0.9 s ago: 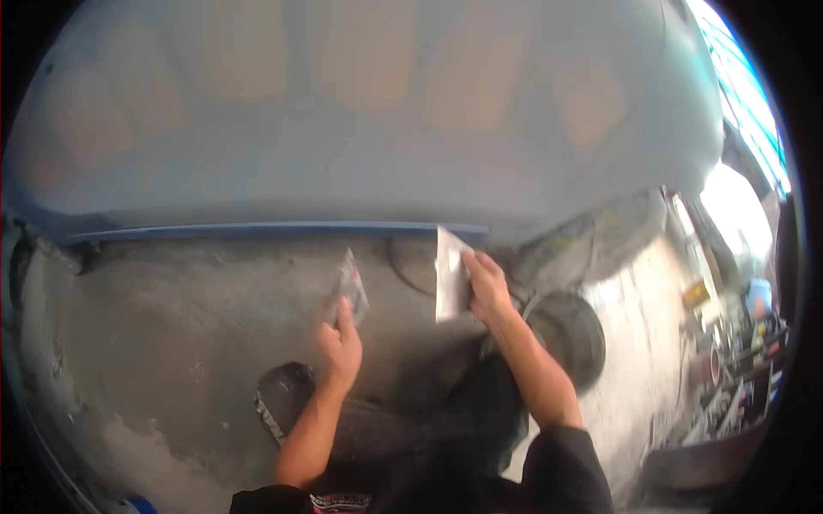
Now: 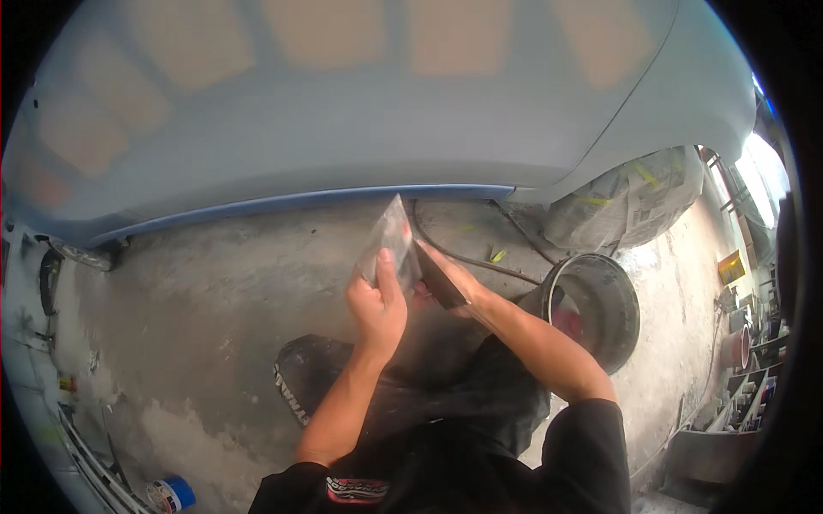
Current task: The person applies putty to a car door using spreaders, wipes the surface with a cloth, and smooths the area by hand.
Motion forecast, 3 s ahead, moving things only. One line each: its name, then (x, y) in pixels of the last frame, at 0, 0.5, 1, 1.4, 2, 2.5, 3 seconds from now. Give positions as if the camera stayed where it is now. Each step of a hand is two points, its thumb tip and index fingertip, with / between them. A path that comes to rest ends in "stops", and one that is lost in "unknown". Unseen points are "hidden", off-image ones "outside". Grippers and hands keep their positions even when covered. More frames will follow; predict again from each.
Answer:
putty-smeared metal spreader: (390, 244) (385, 247) (443, 304) (421, 283) (377, 289) (391, 318) (365, 252)
wide rectangular metal spreader: (440, 276) (431, 280) (448, 253) (447, 242) (393, 309) (443, 247) (372, 291)
left hand: (384, 254)/(388, 249) (375, 263)/(376, 257) (432, 317)/(442, 293) (410, 297)/(409, 281) (378, 294)/(386, 292) (384, 309)/(382, 315) (343, 260)/(379, 238)
right hand: (420, 245)/(403, 265) (426, 253)/(429, 250) (474, 235)/(484, 237) (471, 229)/(463, 228) (407, 314)/(400, 307) (453, 231)/(448, 233) (395, 308)/(397, 301)

